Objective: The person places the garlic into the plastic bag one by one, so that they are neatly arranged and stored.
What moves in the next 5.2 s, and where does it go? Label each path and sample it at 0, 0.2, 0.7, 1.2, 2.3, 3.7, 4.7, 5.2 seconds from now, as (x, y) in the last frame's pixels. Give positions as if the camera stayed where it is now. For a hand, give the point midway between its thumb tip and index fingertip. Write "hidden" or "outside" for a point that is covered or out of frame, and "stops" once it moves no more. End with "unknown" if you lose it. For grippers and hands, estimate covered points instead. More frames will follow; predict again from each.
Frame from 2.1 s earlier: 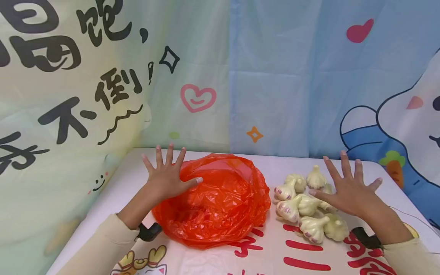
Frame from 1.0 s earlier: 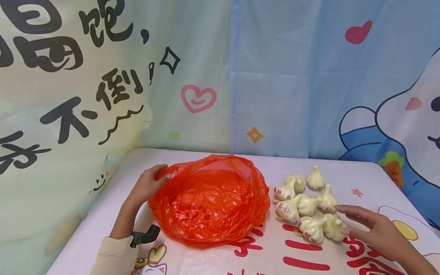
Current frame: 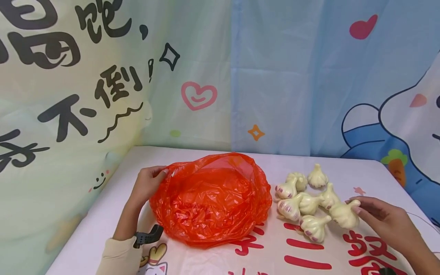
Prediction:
white garlic bulb: (344, 215) (342, 211) (312, 202) (278, 197) (237, 182) (217, 173) stops
right hand: (351, 201) (350, 196) (322, 189) (286, 185) (245, 170) (226, 163) (220, 163) (217, 161)

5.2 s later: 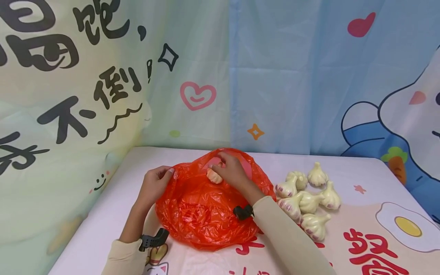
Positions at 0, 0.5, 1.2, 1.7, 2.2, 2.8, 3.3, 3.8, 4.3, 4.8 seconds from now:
right hand: (217, 161) (223, 162) (236, 175) (256, 184) (283, 194) (323, 202) (337, 202) (328, 208) (322, 214) (321, 216)

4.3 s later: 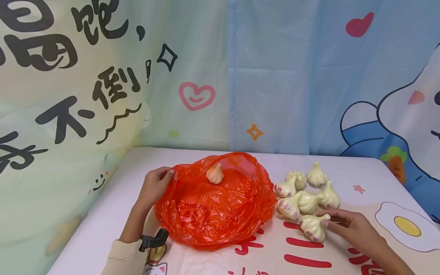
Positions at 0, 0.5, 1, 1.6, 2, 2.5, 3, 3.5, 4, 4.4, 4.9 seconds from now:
purple-streaked garlic bulb: (313, 228) (313, 231) (310, 217) (294, 197) (282, 193) (272, 183) (250, 181) (234, 174) (230, 177) (232, 173) (232, 171)
right hand: (321, 214) (320, 216) (320, 202) (307, 185) (293, 180) (284, 170) (261, 167) (246, 163) (238, 165) (239, 161) (239, 160)

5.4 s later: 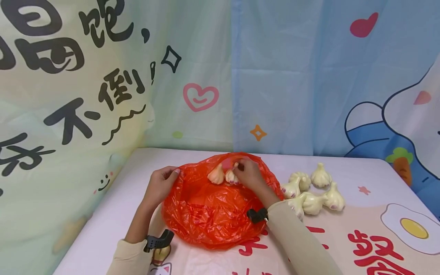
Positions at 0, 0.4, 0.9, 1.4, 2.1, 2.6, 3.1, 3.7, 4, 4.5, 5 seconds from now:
right hand: (238, 166) (236, 167) (235, 166) (237, 163) (242, 160) (247, 171) (257, 179) (279, 185) (293, 185) (307, 184) (324, 186)

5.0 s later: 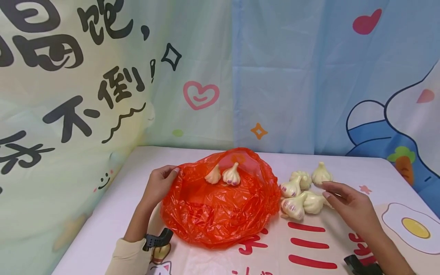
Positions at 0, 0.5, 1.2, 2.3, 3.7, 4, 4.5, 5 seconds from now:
white garlic bulb: (313, 203) (313, 203) (313, 203) (319, 200) (299, 183) (287, 180) (264, 176) (246, 173)
right hand: (325, 185) (328, 188) (320, 195) (328, 190) (311, 172) (300, 167) (275, 163) (255, 161)

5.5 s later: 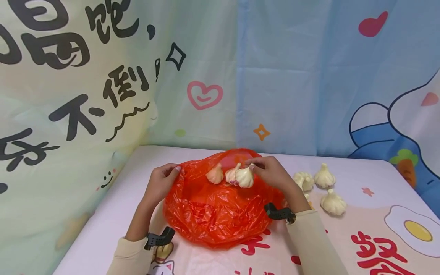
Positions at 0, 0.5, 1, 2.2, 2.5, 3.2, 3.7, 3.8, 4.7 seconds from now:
right hand: (252, 165) (258, 164) (254, 164) (257, 165) (265, 170) (287, 181) (305, 184) (310, 184) (310, 189)

